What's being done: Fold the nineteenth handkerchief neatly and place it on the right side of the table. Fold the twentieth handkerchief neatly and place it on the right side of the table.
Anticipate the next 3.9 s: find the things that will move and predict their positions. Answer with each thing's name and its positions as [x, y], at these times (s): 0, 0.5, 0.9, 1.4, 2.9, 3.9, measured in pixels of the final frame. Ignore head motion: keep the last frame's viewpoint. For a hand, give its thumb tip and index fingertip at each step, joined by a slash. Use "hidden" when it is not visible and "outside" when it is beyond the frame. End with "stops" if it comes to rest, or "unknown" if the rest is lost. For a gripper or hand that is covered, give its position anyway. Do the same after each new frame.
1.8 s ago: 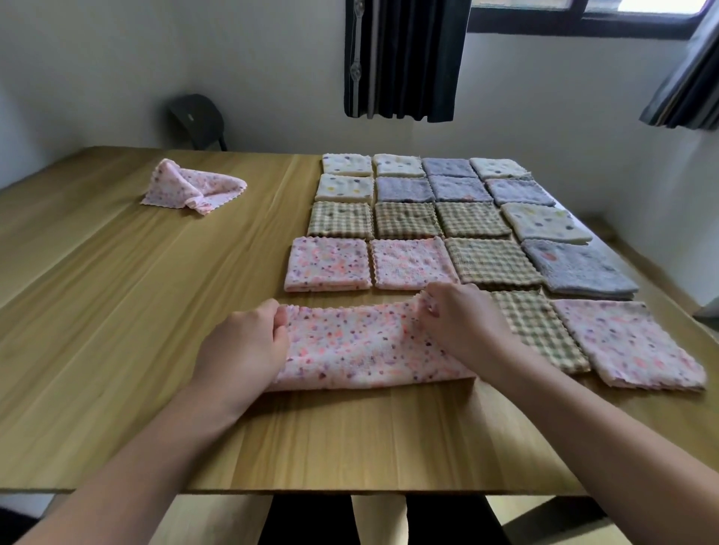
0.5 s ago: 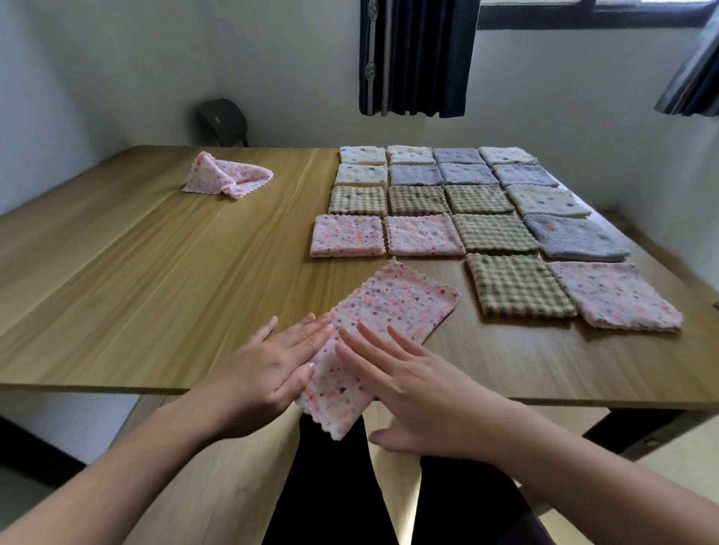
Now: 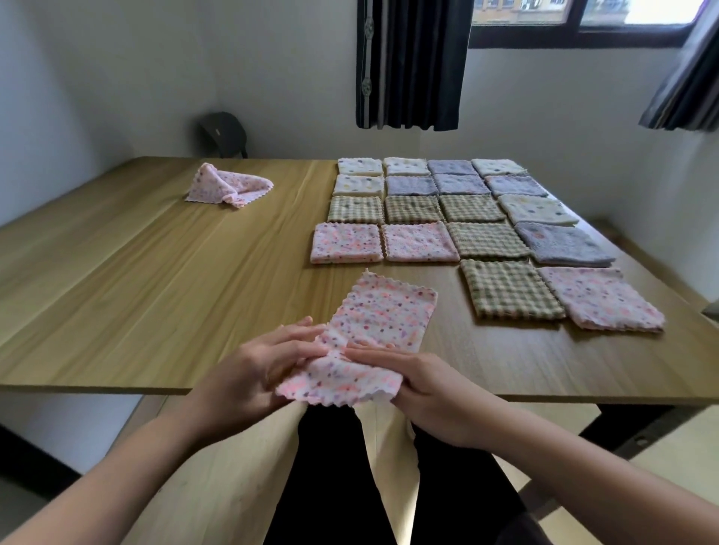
pink speckled handkerchief: [365, 340] [383, 320] [388, 325] [382, 327] [421, 296] [428, 293]
left hand: [315, 382]/[330, 349] [359, 284]/[355, 296] [368, 279]/[358, 284] [379, 309]/[365, 274] [340, 293]/[330, 263] [307, 258]/[302, 235]
right hand: [367, 373]/[342, 345] [419, 299]/[394, 302] [441, 291]/[417, 299] [396, 314]/[382, 287] [391, 297]/[385, 268] [361, 258]/[352, 237]

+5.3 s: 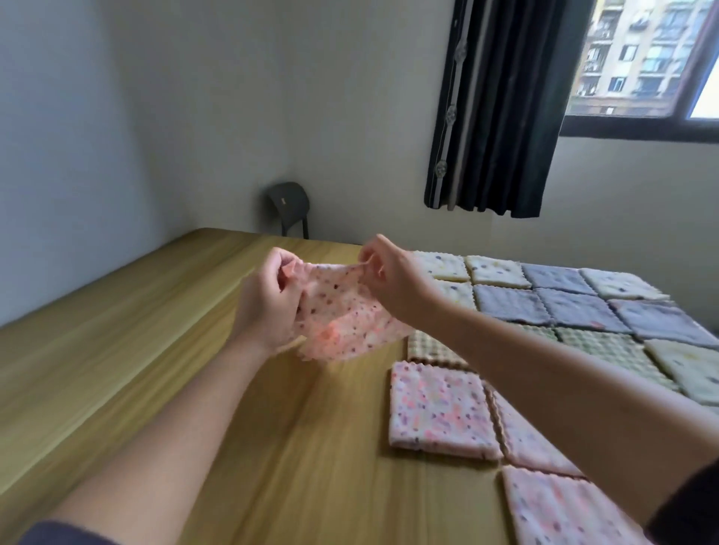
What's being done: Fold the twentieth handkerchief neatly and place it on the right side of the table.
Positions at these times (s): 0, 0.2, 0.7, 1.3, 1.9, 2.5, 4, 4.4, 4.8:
pink speckled handkerchief: [343, 309] [401, 351] [545, 450] [468, 511] outside outside outside outside outside
left hand: [300, 258]/[301, 274] [325, 205]/[309, 242] [456, 226]/[433, 284] [296, 378]/[328, 391] [252, 505]/[248, 524] [267, 456]/[258, 469] [284, 544]/[249, 472] outside/[288, 486] outside/[295, 455]
right hand: [368, 267]/[364, 265] [407, 223]/[408, 231] [577, 316]/[580, 312] [618, 468]/[607, 456] [499, 525]/outside [486, 484]/[476, 491] outside outside/[306, 528] [352, 496]/[310, 458]

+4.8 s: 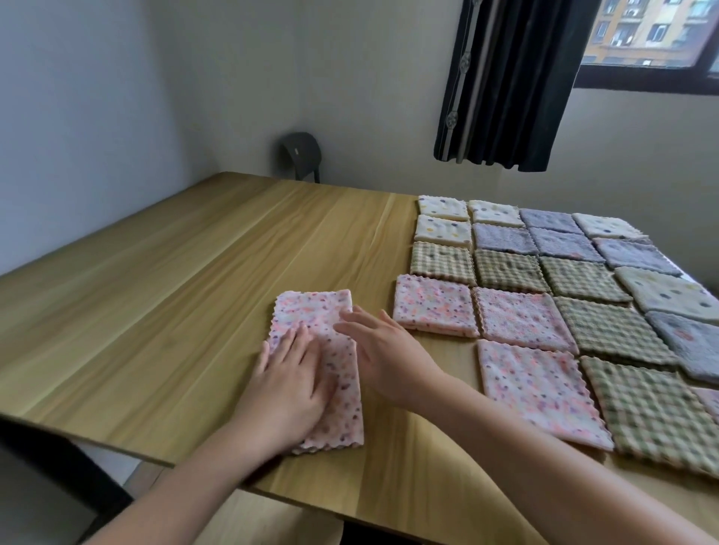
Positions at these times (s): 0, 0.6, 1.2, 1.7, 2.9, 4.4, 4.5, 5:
pink speckled handkerchief: [317, 369] [317, 381] [319, 448] [331, 371] [336, 373] [355, 380] [355, 380] [344, 380]
left hand: [331, 369]/[321, 320] [326, 471]/[324, 369] [263, 477]/[302, 457] [296, 345]/[290, 370] [333, 375]/[315, 329] [357, 330]/[372, 308] [326, 321]/[344, 310] [279, 391]/[295, 395]
right hand: [361, 343]/[332, 321] [367, 435]/[337, 382] [362, 527]/[339, 464] [367, 347]/[363, 370] [360, 376]/[348, 337] [406, 337]/[389, 343] [374, 340]/[356, 325] [338, 374]/[335, 327]

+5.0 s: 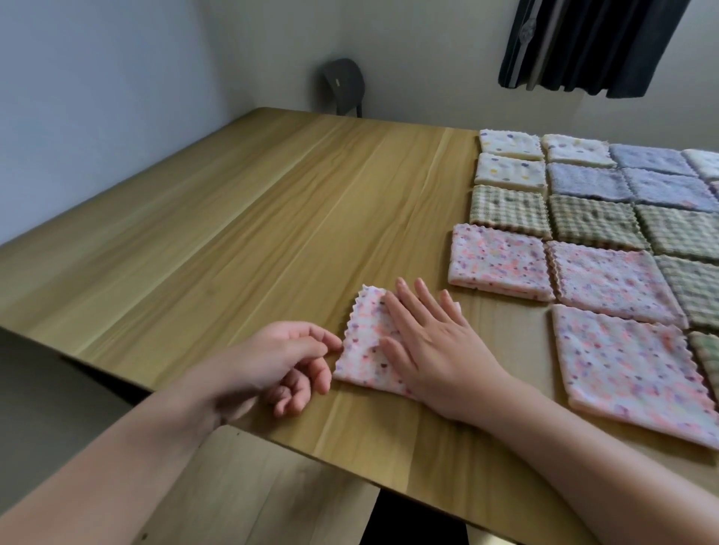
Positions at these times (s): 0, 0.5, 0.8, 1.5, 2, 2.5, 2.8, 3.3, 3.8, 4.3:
pink speckled handkerchief: [395, 343] [399, 344] [401, 342] [399, 347] [412, 348] [473, 342] [494, 346] [501, 354] [497, 349] [497, 349]
left hand: [324, 348]/[340, 353] [364, 358]/[364, 362] [371, 383]/[366, 377] [376, 345]/[338, 346] [362, 355]/[363, 343] [528, 357]/[517, 293] [548, 329]/[537, 274] [553, 317]/[541, 267] [564, 305]/[552, 259] [571, 305]/[552, 260]
right hand: [389, 337]/[384, 282] [400, 323]/[383, 290] [405, 321]/[384, 290] [405, 329]/[387, 286] [425, 342]/[419, 309] [583, 329]/[568, 286] [584, 321]/[588, 276] [578, 326]/[583, 284] [572, 310]/[579, 269] [580, 308]/[577, 267]

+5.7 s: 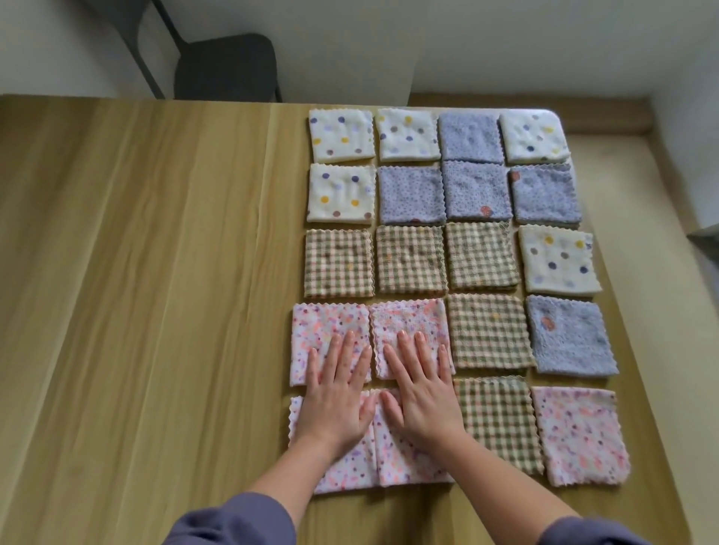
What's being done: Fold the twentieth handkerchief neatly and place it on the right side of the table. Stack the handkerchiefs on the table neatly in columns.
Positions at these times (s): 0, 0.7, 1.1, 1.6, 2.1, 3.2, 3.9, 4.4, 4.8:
white polka-dot handkerchief: [534, 137] [534, 137] [534, 137] [534, 137] [534, 137] [534, 137] [539, 133] [554, 97] [549, 49]
left hand: [370, 393]/[360, 348] [370, 386]/[361, 341] [462, 386]/[438, 347] [460, 383]/[434, 347] [634, 369]/[611, 335] [656, 142]/[634, 128] [530, 137]/[514, 139] [547, 88]/[546, 79] [527, 42]/[530, 43]
right hand: [384, 389]/[391, 346] [390, 381]/[393, 339] [478, 388]/[474, 349] [488, 380]/[477, 339] [681, 352]/[665, 306] [710, 114]/[691, 89] [566, 108]/[543, 103] [559, 87]/[551, 86] [553, 25]/[546, 43]

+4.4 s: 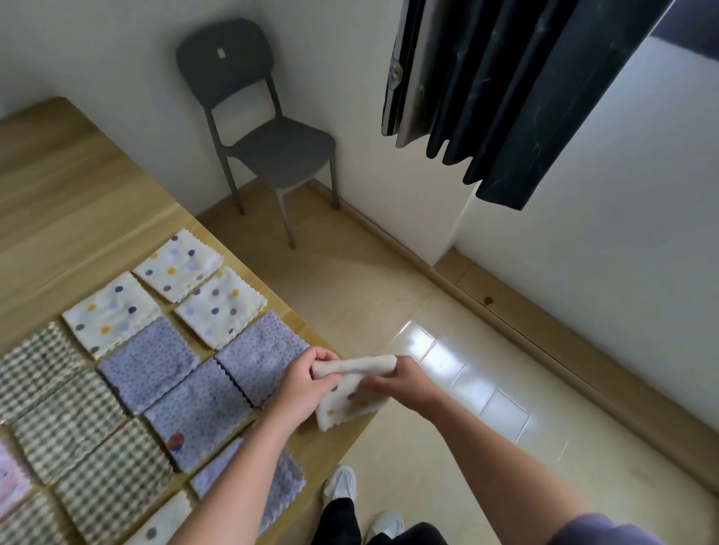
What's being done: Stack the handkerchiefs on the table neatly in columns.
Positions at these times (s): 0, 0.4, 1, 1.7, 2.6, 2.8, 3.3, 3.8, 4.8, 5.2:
white polka-dot handkerchief: [353, 388] [401, 335] [348, 251] [271, 201] [232, 170] [219, 145] [182, 104] [122, 88] [73, 73] [60, 85]
white polka-dot handkerchief: [179, 265] [179, 265] [179, 265] [179, 265] [191, 217] [178, 190] [151, 139] [91, 103] [66, 66] [53, 77]
left hand: [337, 373]/[337, 365] [373, 310]/[376, 314] [291, 263]/[295, 259] [216, 240]/[190, 246] [172, 212]/[166, 216] [160, 184]/[163, 189] [130, 133]/[133, 137] [73, 93]/[89, 94] [27, 49]/[39, 54] [19, 67]/[28, 68]
right hand: [363, 382]/[364, 373] [407, 316]/[404, 326] [347, 237]/[346, 243] [267, 185]/[268, 189] [227, 149]/[229, 161] [213, 119]/[216, 140] [173, 77]/[174, 95] [112, 62]/[112, 77] [63, 56]/[65, 67] [53, 60]/[58, 69]

